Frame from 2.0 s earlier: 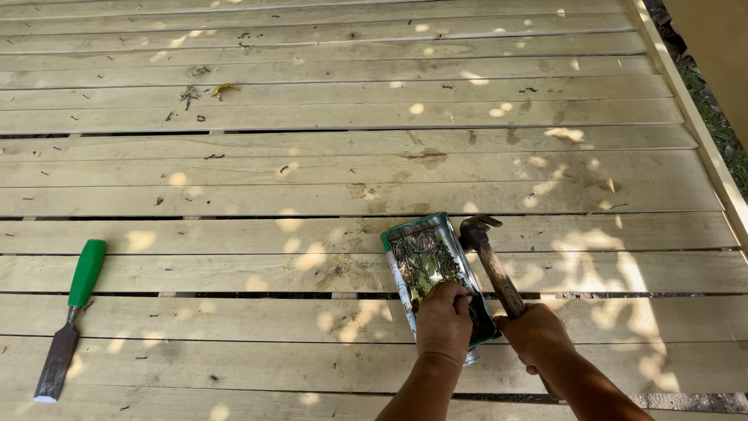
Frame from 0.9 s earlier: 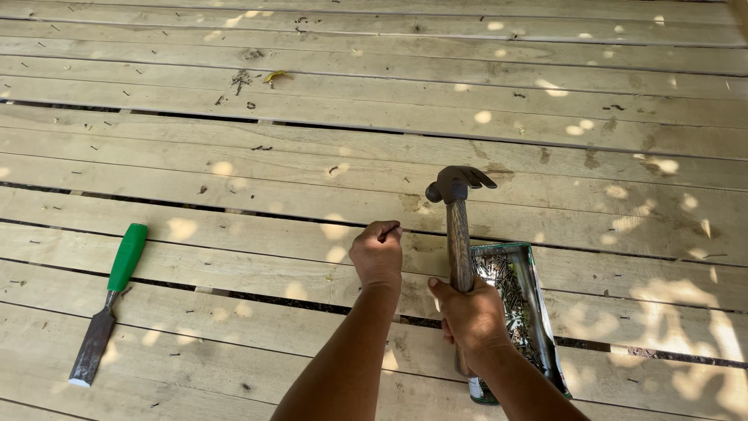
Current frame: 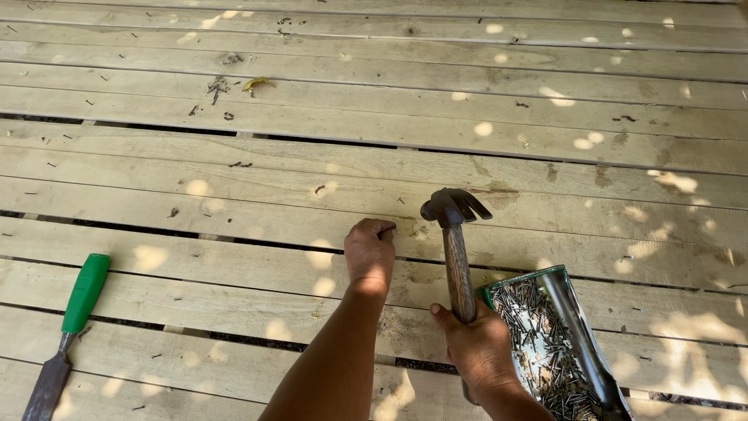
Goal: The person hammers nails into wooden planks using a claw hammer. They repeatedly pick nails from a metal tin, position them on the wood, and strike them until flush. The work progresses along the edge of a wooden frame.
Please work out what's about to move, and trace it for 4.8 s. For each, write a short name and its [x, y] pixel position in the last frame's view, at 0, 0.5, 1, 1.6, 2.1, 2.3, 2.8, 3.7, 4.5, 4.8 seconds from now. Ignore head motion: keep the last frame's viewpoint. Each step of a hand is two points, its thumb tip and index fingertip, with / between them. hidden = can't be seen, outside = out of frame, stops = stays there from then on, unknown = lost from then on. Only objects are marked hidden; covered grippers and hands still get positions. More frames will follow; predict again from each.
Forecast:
claw hammer with wooden handle: [457, 268] [456, 260] [441, 277] [429, 275] [427, 278] [418, 282] [440, 265] [440, 281] stops
left hand: [392, 229]/[392, 227] [390, 226]/[391, 225] [394, 232]/[395, 232] [390, 235]/[392, 235] [374, 252]/[375, 238] [370, 276]/[365, 243] [372, 261]/[373, 250] [374, 233]/[381, 228] [363, 228]/[373, 223] [361, 234]/[368, 215]
right hand: [434, 309]/[449, 328] [432, 299]/[442, 318] [426, 319]/[439, 337] [420, 318]/[440, 334] [419, 321]/[435, 342] [413, 326]/[432, 348] [416, 305]/[432, 325] [424, 315]/[439, 331] [424, 314]/[436, 332] [422, 309]/[433, 339]

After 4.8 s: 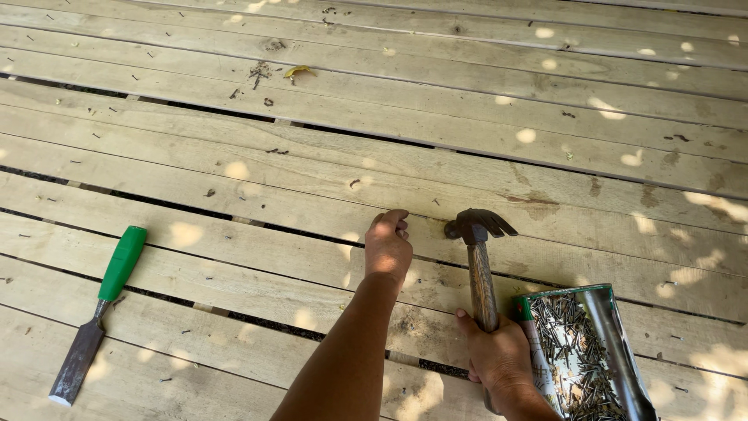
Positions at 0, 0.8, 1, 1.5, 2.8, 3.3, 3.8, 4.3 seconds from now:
claw hammer with wooden handle: [482, 288] [499, 290] [500, 290] [498, 290] [500, 290] [497, 288] [473, 279] [463, 285]
small dark nail: hidden hidden [418, 224] hidden hidden [432, 234] [429, 235] hidden
left hand: [400, 233]/[408, 214] [417, 251]/[430, 213] [402, 244]/[416, 205] [412, 241]/[417, 229] [430, 228]/[432, 229] [436, 236]/[436, 237] [432, 237]/[431, 236] [429, 235]/[428, 237]
right hand: [458, 315]/[467, 346] [471, 307]/[480, 335] [472, 308]/[480, 337] [471, 310]/[481, 340] [471, 309]/[483, 339] [469, 311]/[481, 339] [449, 315]/[465, 333] [446, 326]/[461, 341]

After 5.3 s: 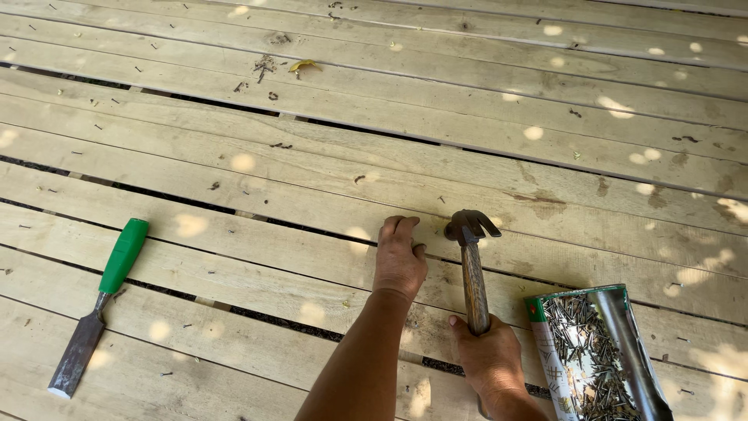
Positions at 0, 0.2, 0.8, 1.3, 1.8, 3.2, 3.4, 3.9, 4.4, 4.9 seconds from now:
claw hammer with wooden handle: [475, 289] [473, 289] [476, 274] [469, 291] [469, 278] [464, 283] [480, 294] [496, 297] [492, 342] [488, 390]
cut-open green metal tin of nails: [597, 366] [597, 366] [597, 366] [597, 366] [597, 366] [597, 366] [597, 366] [597, 366] [597, 366] [594, 384]
left hand: [421, 247]/[421, 225] [408, 265]/[407, 232] [413, 259]/[405, 233] [414, 263]/[406, 243] [412, 264]/[404, 239] [414, 265]/[407, 237] [416, 266]/[407, 236] [413, 269]/[408, 235] [514, 284]/[525, 260] outside
right hand: [451, 320]/[462, 345] [451, 321]/[462, 346] [452, 312]/[472, 339] [445, 325]/[455, 342] [452, 323]/[466, 342] [451, 331]/[464, 339] [454, 326]/[467, 344] [464, 326]/[471, 341] [462, 345]/[479, 339] outside

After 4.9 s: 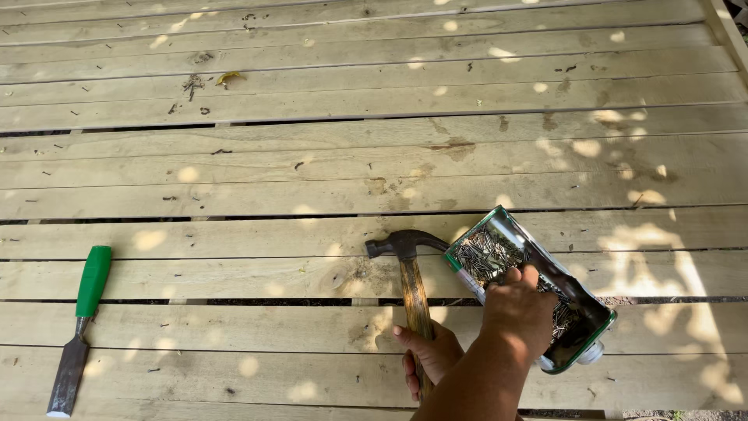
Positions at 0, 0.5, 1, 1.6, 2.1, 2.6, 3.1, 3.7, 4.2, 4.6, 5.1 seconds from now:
claw hammer with wooden handle: [415, 298] [435, 369] outside outside outside outside outside outside outside outside outside
cut-open green metal tin of nails: [528, 289] [536, 316] [527, 312] [521, 336] [512, 352] [515, 354] [529, 361] [542, 364] [550, 372] [545, 368] [553, 358]
left hand: [535, 329]/[541, 315] [581, 369]/[585, 362] [591, 380]/[600, 378] [623, 413]/[624, 403] [646, 407]/[634, 373] [629, 396]/[621, 382] [645, 406]/[640, 399] [649, 403]/[644, 396] [659, 403]/[652, 397] [660, 413]/[656, 403] [670, 418]/[671, 410]
right hand: [395, 337]/[408, 342] outside outside outside outside outside outside outside outside outside outside

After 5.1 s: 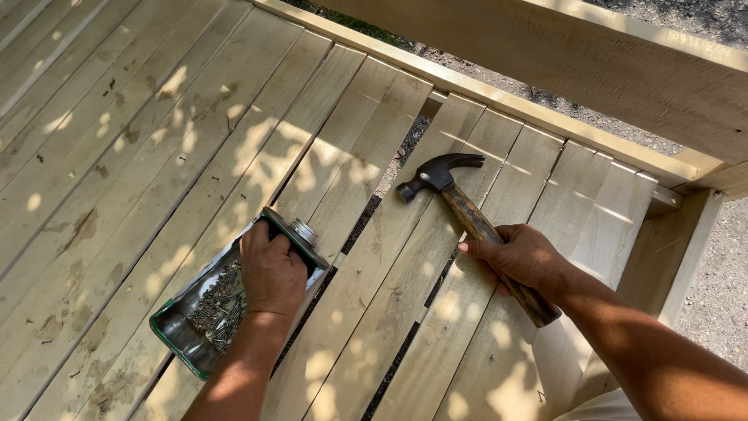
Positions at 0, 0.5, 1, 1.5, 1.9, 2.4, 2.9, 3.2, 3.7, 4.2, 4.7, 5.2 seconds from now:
claw hammer with wooden handle: [473, 221] [478, 228] [478, 226] [520, 214] [527, 204] [537, 205] [604, 194] [621, 195] [640, 185] [626, 181] [609, 178] [608, 167]
cut-open green metal tin of nails: [237, 295] [233, 204] [323, 165] [319, 175] stops
small dark nail: hidden hidden hidden hidden hidden [374, 150] [493, 90] [532, 117] [539, 121] [555, 120] hidden hidden
left hand: [293, 251]/[292, 244] [292, 186]/[300, 169] [375, 161]/[383, 156] [367, 158]/[369, 151] [357, 163]/[356, 150] [370, 152]/[369, 147] [489, 97]/[498, 89] [539, 119]/[546, 115] [548, 121]/[545, 122] [560, 117]/[551, 122] [560, 119]/[552, 119] [558, 125]/[550, 124]
right hand: [459, 245]/[481, 265] [464, 251]/[483, 270] [475, 236]/[478, 252] [524, 247]/[532, 234] [537, 240]/[543, 237] [537, 235]/[551, 233] [596, 217]/[612, 225] [612, 221]/[628, 225] [622, 213]/[636, 218] [601, 204]/[614, 216] [589, 202]/[601, 219] [584, 187]/[598, 199]

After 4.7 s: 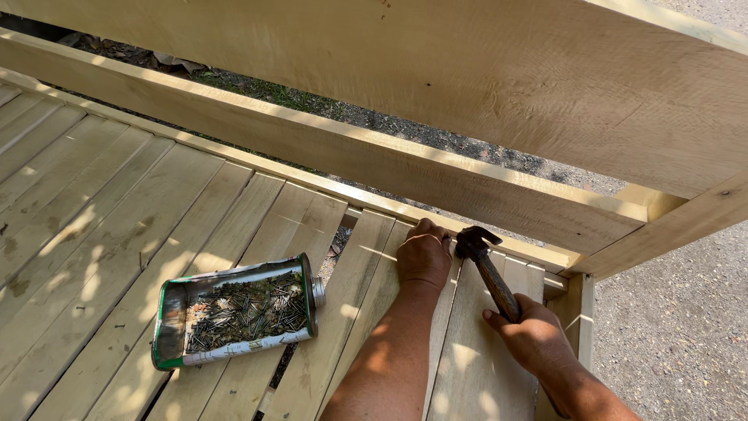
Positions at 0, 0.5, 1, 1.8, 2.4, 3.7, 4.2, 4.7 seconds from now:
claw hammer with wooden handle: [498, 287] [492, 280] [486, 273] [485, 275] [488, 274] [488, 276] [481, 276] [490, 276]
left hand: [449, 237]/[444, 236] [450, 242]/[444, 240] [448, 241]/[443, 242] [432, 251]/[434, 251] stops
right hand: [486, 311]/[501, 323] [477, 302]/[493, 307] [472, 296]/[491, 307] [472, 299]/[492, 309] [474, 293]/[492, 303] [472, 295]/[490, 301] [470, 302]/[488, 314] [476, 296]/[491, 302]

